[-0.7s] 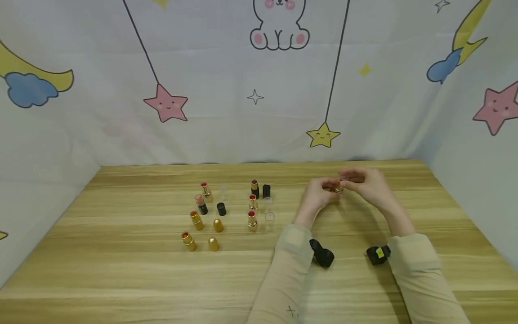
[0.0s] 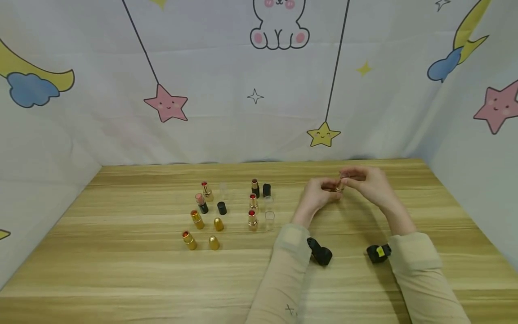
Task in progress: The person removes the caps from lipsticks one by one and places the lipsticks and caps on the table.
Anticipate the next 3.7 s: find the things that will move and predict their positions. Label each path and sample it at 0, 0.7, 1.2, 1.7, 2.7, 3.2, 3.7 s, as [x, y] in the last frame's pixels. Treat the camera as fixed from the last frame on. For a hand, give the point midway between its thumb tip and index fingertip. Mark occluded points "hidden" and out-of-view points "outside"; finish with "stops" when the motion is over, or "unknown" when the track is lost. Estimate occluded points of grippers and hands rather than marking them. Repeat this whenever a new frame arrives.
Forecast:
rose-gold lipstick tube: [339, 187] [338, 188] [338, 189] [336, 193] [336, 197] stops
left hand: [335, 188] [334, 189] [333, 191] [332, 195] [331, 199] stops

